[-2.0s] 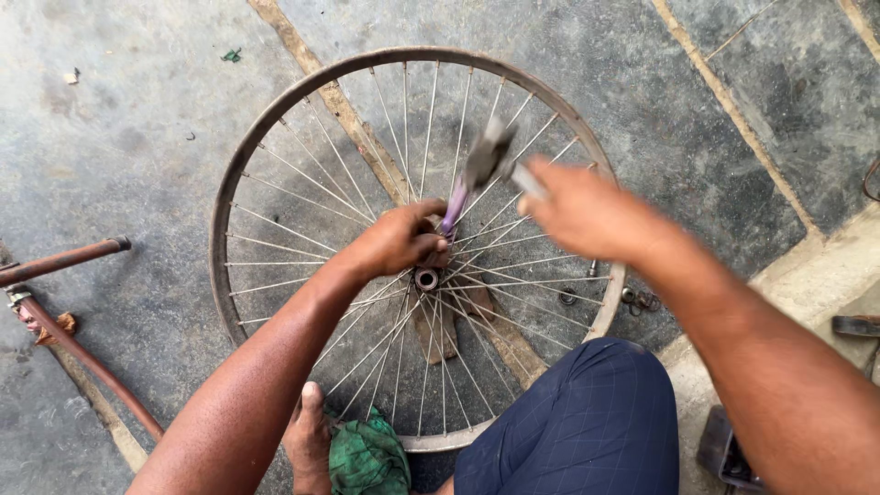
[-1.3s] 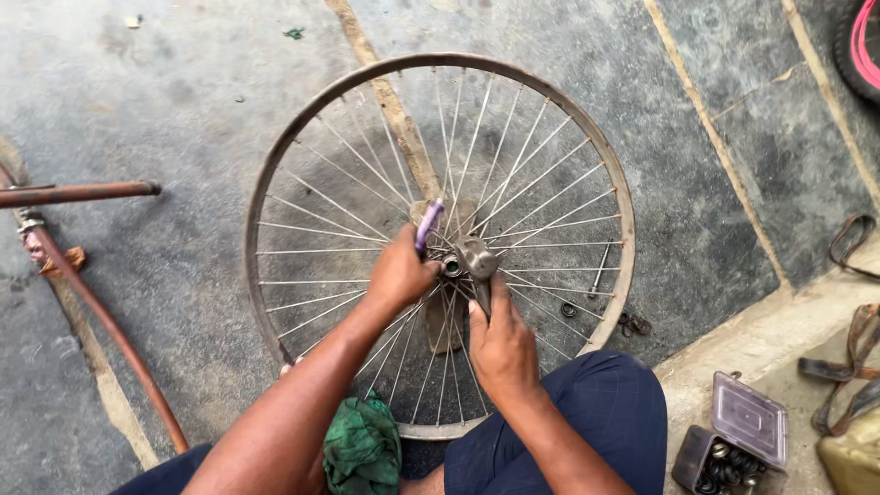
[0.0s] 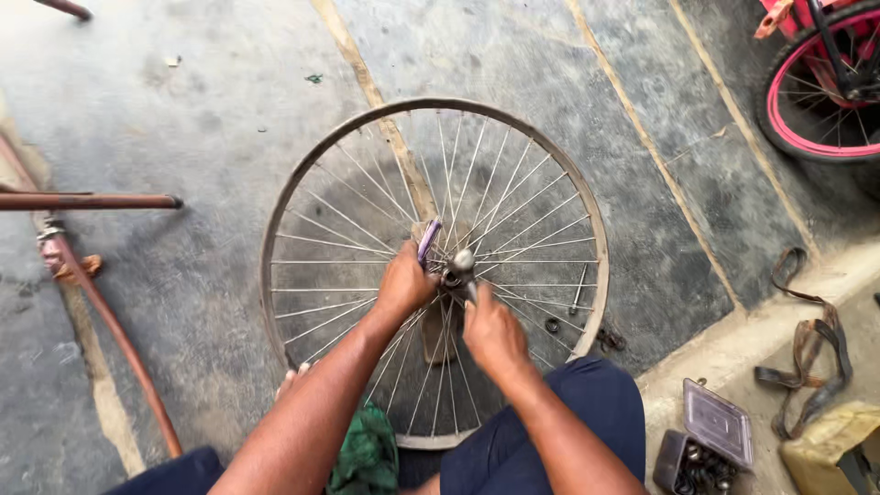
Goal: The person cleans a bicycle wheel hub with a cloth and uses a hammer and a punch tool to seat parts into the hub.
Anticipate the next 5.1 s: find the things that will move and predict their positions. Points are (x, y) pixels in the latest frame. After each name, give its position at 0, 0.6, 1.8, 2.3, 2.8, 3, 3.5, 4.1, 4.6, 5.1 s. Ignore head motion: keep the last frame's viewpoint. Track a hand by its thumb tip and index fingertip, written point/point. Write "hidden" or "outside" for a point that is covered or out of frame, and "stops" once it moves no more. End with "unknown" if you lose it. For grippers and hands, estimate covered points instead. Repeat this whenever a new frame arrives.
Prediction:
spoked bicycle wheel without tire: (437, 272) (437, 272) (437, 272) (437, 272) (437, 272) (437, 272) (437, 272) (437, 272) (466, 257) (626, 107)
steel hammer: (469, 285) (518, 331) (485, 265) (479, 253) (484, 261) (485, 268) (495, 265) (706, 323) stops
purple-handled punch tool: (428, 242) (426, 284) (418, 267) (418, 268) (418, 270) (419, 274) (410, 274) (241, 291) (295, 332) (295, 332)
left hand: (431, 264)/(413, 246) (421, 283)/(411, 277) (421, 285)/(409, 278) (425, 286)/(410, 281) (425, 287)/(411, 280) (425, 286)/(411, 279) (414, 282)/(397, 275) (226, 294)/(193, 296) (251, 238)/(282, 271) outside
right hand: (467, 297)/(484, 281) (499, 312)/(506, 313) (482, 273)/(496, 265) (482, 267)/(492, 257) (488, 274)/(498, 265) (485, 275)/(496, 269) (493, 272)/(506, 266) (685, 314)/(686, 305) (642, 249)/(614, 268) outside/(833, 143)

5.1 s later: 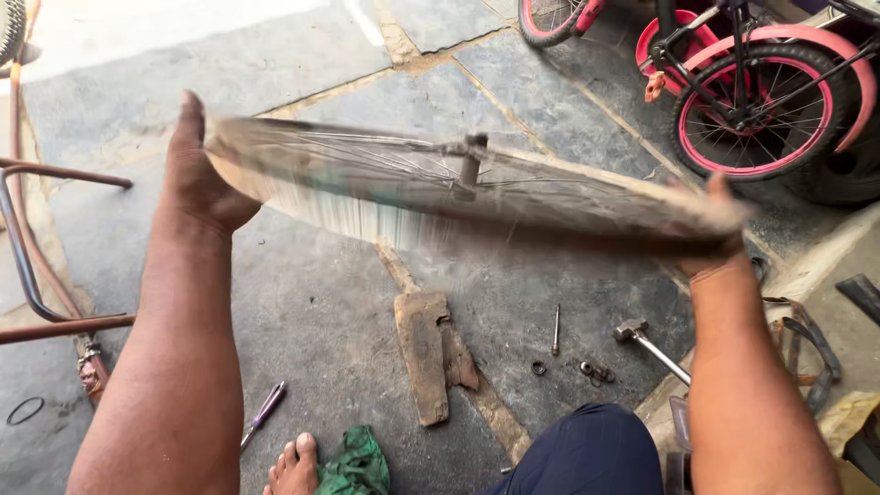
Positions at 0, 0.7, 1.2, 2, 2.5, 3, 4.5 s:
spoked bicycle wheel without tire: (470, 186) (419, 316) (412, 322) (416, 311) (416, 314) (412, 312) (413, 303)
purple-handled punch tool: (263, 414) (263, 414) (263, 414) (327, 289) (439, 315) (424, 309) outside
left hand: (210, 120)/(251, 131) (268, 348)/(263, 342) (237, 384)/(223, 385) (318, 310)/(324, 305) (425, 340)/(396, 299) (423, 360)/(398, 306) (461, 350)/(457, 336)
right hand: (711, 185)/(651, 186) (558, 345)/(560, 352) (555, 337)/(578, 321) (473, 330)/(472, 328) (448, 332)/(449, 314) (437, 328)/(437, 316) outside

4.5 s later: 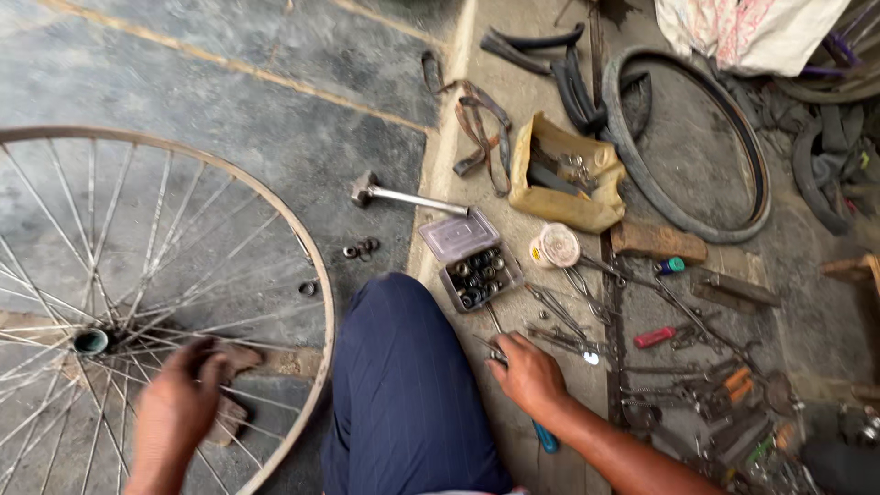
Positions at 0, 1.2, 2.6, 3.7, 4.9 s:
steel hammer: (403, 198) (403, 198) (302, 253) (121, 343) (134, 342)
small metal hub cup: hidden (378, 306) (111, 353) (113, 351) (113, 345)
left hand: (222, 358)/(210, 343) (297, 334)/(306, 342) (123, 356)/(126, 336) (129, 345)/(129, 336) (126, 341)/(123, 334)
right hand: (483, 362)/(489, 341) (403, 305)/(403, 297) (292, 256)/(293, 248) (149, 346)/(143, 311) (164, 343)/(157, 308)

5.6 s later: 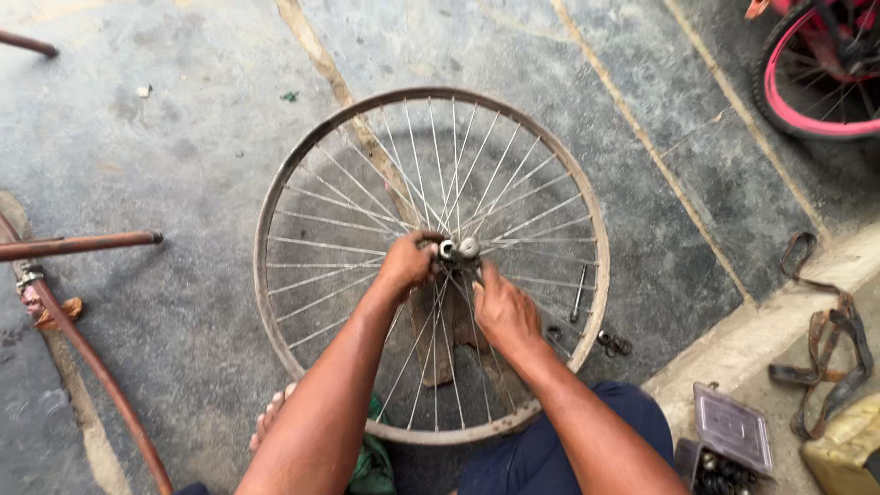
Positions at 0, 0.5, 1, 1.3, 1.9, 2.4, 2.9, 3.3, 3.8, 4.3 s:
spoked bicycle wheel without tire: (435, 261) (440, 261) (441, 264) (444, 261) (440, 260) (443, 262) (441, 259) (444, 266) (444, 274) (449, 272)
steel hammer: (477, 271) (483, 256) (465, 270) (476, 257) (474, 245) (484, 266) (479, 263) (475, 273) (483, 264) (485, 263)
left hand: (440, 250)/(444, 240) (451, 296)/(418, 247) stops

